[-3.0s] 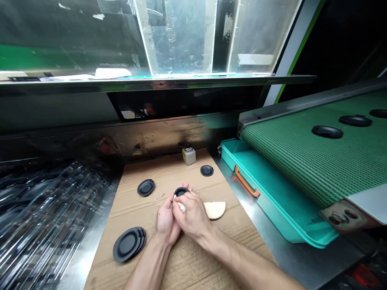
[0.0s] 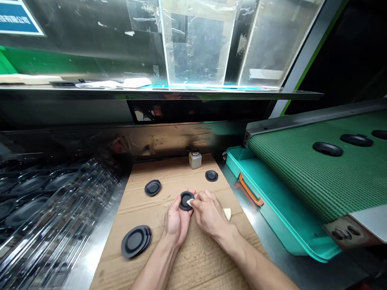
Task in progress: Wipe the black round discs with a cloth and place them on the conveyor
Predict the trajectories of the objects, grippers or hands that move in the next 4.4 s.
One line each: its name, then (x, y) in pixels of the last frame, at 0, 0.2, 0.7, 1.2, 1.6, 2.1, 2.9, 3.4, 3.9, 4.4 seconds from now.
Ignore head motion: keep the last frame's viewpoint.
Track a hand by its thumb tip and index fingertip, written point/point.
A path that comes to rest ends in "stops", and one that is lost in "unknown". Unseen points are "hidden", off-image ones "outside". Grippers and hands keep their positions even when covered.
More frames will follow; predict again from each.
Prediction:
white cloth: (190, 202) (190, 196) (193, 200) (193, 201) (186, 192) (193, 192) (190, 197) (189, 194) (187, 209) (186, 207)
right hand: (195, 204)/(191, 206) (195, 202)/(190, 200) (194, 209)/(189, 200) (192, 211)/(186, 202) (190, 198)/(188, 194) (193, 197)/(192, 194) (193, 202)/(191, 202) (191, 197)/(190, 200) (185, 209)/(183, 210) (188, 209)/(188, 212)

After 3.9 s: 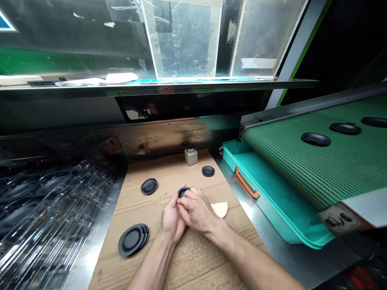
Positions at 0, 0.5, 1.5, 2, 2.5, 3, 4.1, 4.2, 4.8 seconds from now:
black round disc: (183, 193) (181, 196) (172, 195) (178, 197) (179, 195) (178, 199) (181, 197) (181, 198) (184, 199)
white cloth: (181, 206) (181, 205) (214, 192) (228, 191) stops
cream half-round sponge pad: (220, 209) (220, 209) (220, 209) (182, 199) (177, 203) (182, 194) (192, 188) (193, 190) (194, 184)
left hand: (178, 193)/(184, 185) (176, 194)/(180, 186) (167, 192)/(172, 185) (174, 192)/(181, 186) (176, 193)/(184, 187) (177, 192)/(185, 188) (174, 193)/(178, 186) (175, 192)/(179, 186) (179, 192)/(183, 187)
right hand: (180, 206)/(179, 207) (184, 206)/(184, 209) (209, 194)/(209, 194) (184, 205)/(182, 191) (180, 205)/(176, 193) (183, 202)/(180, 191) (192, 196)/(190, 184) (194, 195)/(192, 182) (193, 189)/(193, 178)

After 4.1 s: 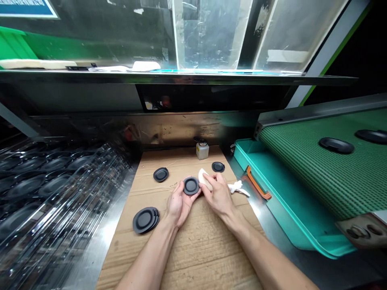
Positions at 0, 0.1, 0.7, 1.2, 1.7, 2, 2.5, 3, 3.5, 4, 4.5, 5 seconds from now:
black round disc: (191, 186) (192, 187) (197, 188) (194, 185) (196, 185) (195, 184) (196, 191) (195, 187) (192, 188) (193, 186) (201, 193) (192, 216)
cream half-round sponge pad: (204, 179) (205, 180) (205, 175) (201, 192) (199, 199) (193, 191) (196, 186) (213, 178) (198, 189) (209, 184) stops
left hand: (185, 181)/(189, 175) (186, 181)/(190, 176) (190, 181)/(194, 178) (188, 181)/(192, 176) (191, 182)/(195, 178) (192, 182)/(195, 179) (193, 184)/(197, 180) (187, 181)/(194, 179) (188, 183)/(193, 181) (184, 180)/(193, 177) (192, 184)/(195, 188) (202, 217)/(190, 195)
right hand: (202, 187)/(201, 175) (205, 186)/(203, 174) (204, 180)/(205, 170) (202, 188)/(199, 186) (198, 192)/(198, 194) (197, 184)/(195, 184) (199, 184)/(198, 184) (217, 175)/(215, 173) (200, 187)/(198, 183) (212, 180)/(211, 178) stops

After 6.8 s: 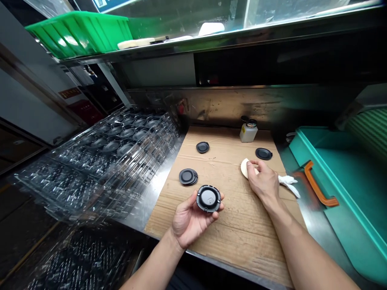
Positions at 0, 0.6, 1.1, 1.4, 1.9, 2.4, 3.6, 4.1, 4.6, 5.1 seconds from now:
black round disc: (209, 198) (187, 180) (203, 144) (201, 141) stops
black round disc: outside outside outside outside outside (332, 138) (227, 162) (230, 162) stops
cream half-round sponge pad: (246, 168) (245, 169) (243, 166) (243, 163) (241, 164) (241, 172) (233, 156) (243, 159) (233, 172) (233, 164)
left hand: (198, 191)/(216, 192) (183, 180)/(187, 167) (207, 149)/(204, 136) (206, 147)/(204, 132) outside (354, 139)/(343, 126) (225, 155)/(237, 154) (226, 154)/(235, 154) (230, 157)/(240, 157) (230, 157)/(238, 153)
right hand: (250, 164)/(250, 164) (247, 165)/(250, 165) (249, 163)/(248, 162) (249, 162)/(247, 163) (247, 163)/(246, 164) (249, 164)/(247, 164) (231, 162)/(239, 154) (248, 158)/(247, 153) (236, 168)/(232, 166) (236, 164)/(236, 157)

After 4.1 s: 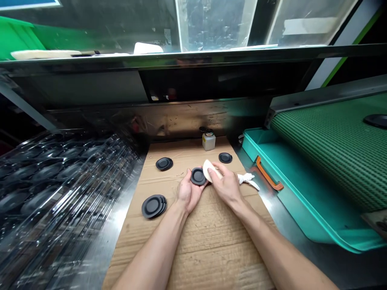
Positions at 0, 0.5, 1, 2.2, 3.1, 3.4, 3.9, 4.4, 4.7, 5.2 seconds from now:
white cloth: (247, 179) (247, 179) (247, 179) (247, 179) (247, 179) (247, 179) (247, 179) (247, 179) (232, 174) (199, 174)
cream half-round sponge pad: (209, 170) (203, 189) (202, 181) (206, 178) (216, 171) (213, 181) (208, 185) (212, 197) (215, 205) (215, 205)
left hand: (192, 170)/(201, 168) (197, 172)/(205, 170) (196, 172)/(203, 166) (196, 173)/(206, 169) (196, 172)/(204, 170) (197, 173)/(204, 170) (200, 174)/(205, 171) (195, 173)/(203, 170) (185, 170)/(193, 166) (195, 173)/(201, 169)
right hand: (212, 169)/(211, 164) (204, 183)/(200, 181) (203, 178)/(203, 170) (209, 173)/(212, 160) (215, 167)/(216, 160) (210, 174)/(209, 175) (208, 177)/(207, 179) (206, 190)/(205, 190) (227, 183)/(224, 179) (202, 176)/(201, 177)

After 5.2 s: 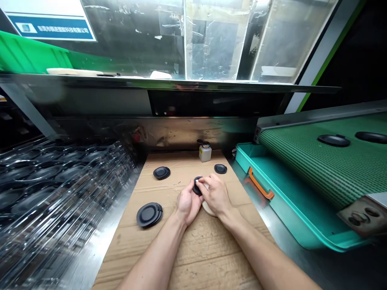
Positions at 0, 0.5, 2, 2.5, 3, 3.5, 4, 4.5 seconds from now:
black round disc: (198, 186) (193, 184) (203, 191) (200, 192) (201, 186) (198, 187) (194, 185) (194, 177)
white cloth: (197, 182) (195, 189) (202, 182) (203, 182) (203, 182) (209, 182) (214, 181) hidden
left hand: (193, 180)/(199, 176) (191, 181)/(199, 178) (200, 181)/(205, 181) (203, 183)/(206, 181) (197, 181)/(202, 178) (197, 182)/(202, 180) (189, 180)/(197, 178) (203, 185)/(186, 166)
right hand: (200, 183)/(199, 184) (198, 195)/(193, 189) (207, 183)/(205, 185) (205, 183)/(204, 187) (203, 188)/(201, 190) (202, 186)/(201, 189) (217, 183)/(216, 185) (218, 215)/(213, 204)

